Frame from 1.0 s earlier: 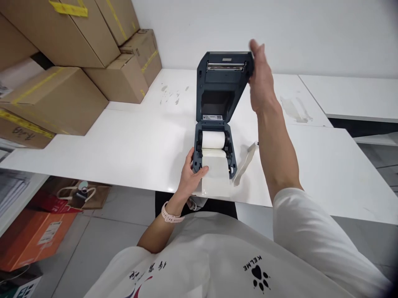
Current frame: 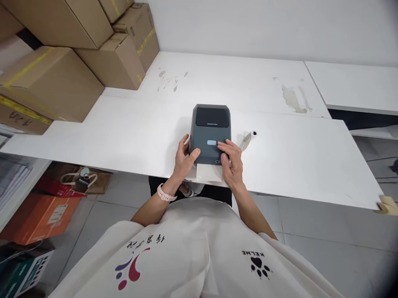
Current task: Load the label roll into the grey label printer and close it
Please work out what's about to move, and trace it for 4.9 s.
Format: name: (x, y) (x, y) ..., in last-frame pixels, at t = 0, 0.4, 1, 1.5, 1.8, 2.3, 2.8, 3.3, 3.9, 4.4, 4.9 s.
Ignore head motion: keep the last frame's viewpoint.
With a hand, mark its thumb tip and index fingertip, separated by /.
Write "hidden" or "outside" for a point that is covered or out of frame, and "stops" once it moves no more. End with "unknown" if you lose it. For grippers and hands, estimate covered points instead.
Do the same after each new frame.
grey label printer with hinged lid: (211, 134) (212, 134) (209, 132) (211, 132) (215, 112) (213, 93) stops
large white label roll: (208, 127) (208, 127) (208, 127) (208, 127) (208, 127) (208, 127) (208, 125) (245, 102) (239, 105) stops
small white label roll with black core: (253, 135) (253, 135) (253, 135) (253, 135) (253, 135) (253, 135) (253, 135) (253, 135) (252, 133) (208, 131) (209, 131)
left hand: (199, 146)/(188, 133) (203, 169)/(199, 173) (183, 153)/(188, 153) (187, 152)/(187, 137) (191, 129)/(186, 106) (194, 134)/(193, 125) (193, 134)/(193, 125) (193, 134)/(193, 124) (194, 134)/(194, 124) (194, 134)/(194, 125) (201, 131)/(196, 121)
right hand: (224, 154)/(216, 147) (222, 154)/(215, 143) (221, 148)/(217, 139) (234, 155)/(236, 137) (245, 121)/(247, 94) (230, 70)/(241, 40) (210, 136)/(201, 116) (239, 113)/(241, 96) (249, 136)/(244, 128) (205, 132)/(200, 121) (206, 165)/(203, 152)

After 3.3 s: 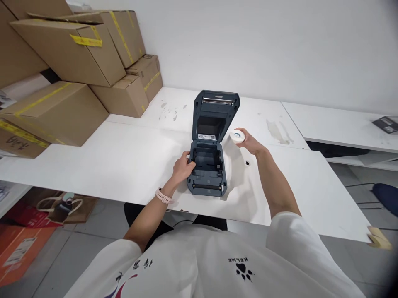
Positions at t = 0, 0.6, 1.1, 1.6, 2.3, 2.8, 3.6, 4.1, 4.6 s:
grey label printer with hinged lid: (210, 132) (210, 132) (210, 132) (210, 132) (210, 132) (210, 132) (208, 163) (208, 165) (211, 131)
small white label roll with black core: (247, 164) (245, 164) (206, 160) (207, 162) (206, 162) (206, 162) hidden hidden hidden
left hand: (192, 163)/(192, 154) (193, 163)/(192, 154) (193, 164)/(192, 154) (200, 162)/(194, 150) (201, 163)/(195, 150) (204, 183)/(190, 162) (204, 170)/(191, 153) (194, 189)/(194, 196) (202, 195)/(200, 211)
right hand: (233, 146)/(234, 131) (244, 169)/(239, 160) (203, 162)/(199, 151) (205, 198)/(202, 183) (202, 200)/(202, 186) (227, 164)/(226, 142) (220, 175)/(213, 165) (221, 174)/(213, 170) (210, 183)/(207, 175)

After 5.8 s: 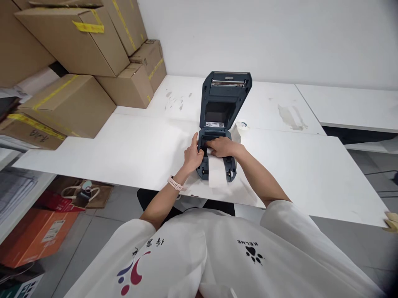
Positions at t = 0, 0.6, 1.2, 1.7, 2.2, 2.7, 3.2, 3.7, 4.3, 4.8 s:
grey label printer with hinged lid: (220, 118) (220, 118) (220, 118) (220, 118) (220, 118) (220, 118) (219, 117) (217, 149) stops
large white label roll: (242, 127) (242, 127) (250, 121) (213, 142) (214, 144) stops
small white label roll with black core: (213, 150) (255, 153) (251, 154) stops
left hand: (201, 151)/(197, 132) (202, 149)/(197, 134) (201, 151)/(197, 134) (200, 151)/(197, 133) (200, 149)/(199, 135) (203, 148)/(198, 136) (214, 170)/(196, 151) (204, 156)/(193, 146) (208, 163)/(197, 148) (218, 189)/(210, 201)
right hand: (213, 152)/(206, 149) (252, 159)/(255, 153) (239, 127)/(240, 118) (211, 153)/(207, 140) (211, 167)/(205, 159) (210, 179)/(203, 167) (253, 75)/(237, 62) (232, 158)/(223, 146) (230, 163)/(222, 152) (231, 163)/(221, 159)

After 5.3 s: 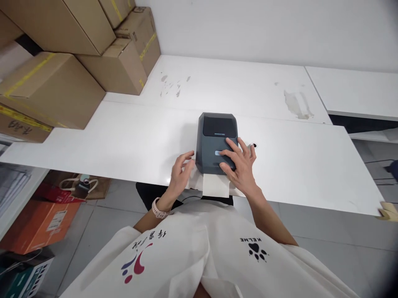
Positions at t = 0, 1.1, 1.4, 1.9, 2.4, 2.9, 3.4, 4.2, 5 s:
grey label printer with hinged lid: (217, 143) (222, 107) stops
large white label roll: (216, 138) (216, 138) (215, 139) (245, 124) (247, 116) stops
small white label roll with black core: (254, 147) (254, 147) (254, 147) (254, 147) (254, 147) (263, 144) (212, 139) (214, 145) (213, 145)
left hand: (192, 160)/(194, 154) (202, 144)/(198, 134) (200, 143)/(199, 134) (200, 143)/(199, 133) (199, 144)/(199, 133) (200, 144)/(199, 133) (201, 144)/(200, 133) (204, 144)/(206, 132) (208, 142)/(202, 129)
right hand: (220, 164)/(219, 156) (250, 75)/(278, 33) (214, 133)/(211, 123) (240, 140)/(235, 110) (240, 120)/(249, 108) (255, 150)/(250, 140) (213, 144)/(207, 135) (217, 167)/(212, 164) (214, 172)/(210, 166)

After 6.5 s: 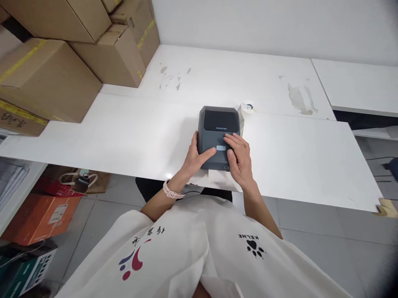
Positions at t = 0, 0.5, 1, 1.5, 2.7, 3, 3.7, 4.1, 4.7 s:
grey label printer with hinged lid: (220, 137) (219, 139) (220, 138) (224, 128) (223, 98) stops
large white label roll: (248, 110) (248, 110) (248, 110) (248, 110) (248, 110) (248, 110) (262, 106) (215, 123) (215, 133)
small white label roll with black core: (216, 145) (216, 145) (216, 145) (216, 145) (275, 142) (264, 134) hidden hidden (258, 131)
left hand: (215, 147)/(198, 129) (201, 167)/(203, 177) (214, 175)/(208, 188) (188, 143)/(190, 146) (201, 139)/(200, 120) stops
right hand: (230, 152)/(221, 139) (231, 152)/(225, 145) (224, 154)/(218, 149) (245, 146)/(264, 112) (270, 151)/(266, 134) (258, 139)/(258, 131) (262, 100)/(250, 94) (212, 135)/(208, 119) (210, 164)/(204, 149)

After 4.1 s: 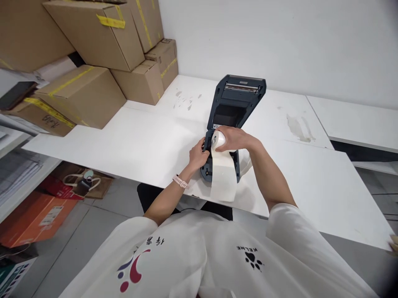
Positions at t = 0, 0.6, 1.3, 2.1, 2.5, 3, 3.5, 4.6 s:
grey label printer with hinged lid: (229, 120) (229, 120) (229, 120) (223, 152) (222, 153) (223, 153) (223, 153) (229, 140)
large white label roll: (220, 140) (219, 148) stops
left hand: (206, 153)/(207, 137) (206, 152)/(208, 136) (211, 153)/(206, 140) (202, 154)/(195, 143) (213, 163)/(200, 147) (199, 169)/(201, 172) (217, 188)/(206, 200) (203, 147)/(203, 136)
right hand: (216, 150)/(214, 136) (213, 175)/(209, 161) (220, 179)/(215, 164) (234, 162)/(225, 154) (231, 167)/(226, 153) (232, 166)/(228, 162) (225, 170)/(220, 163) (254, 149)/(266, 123)

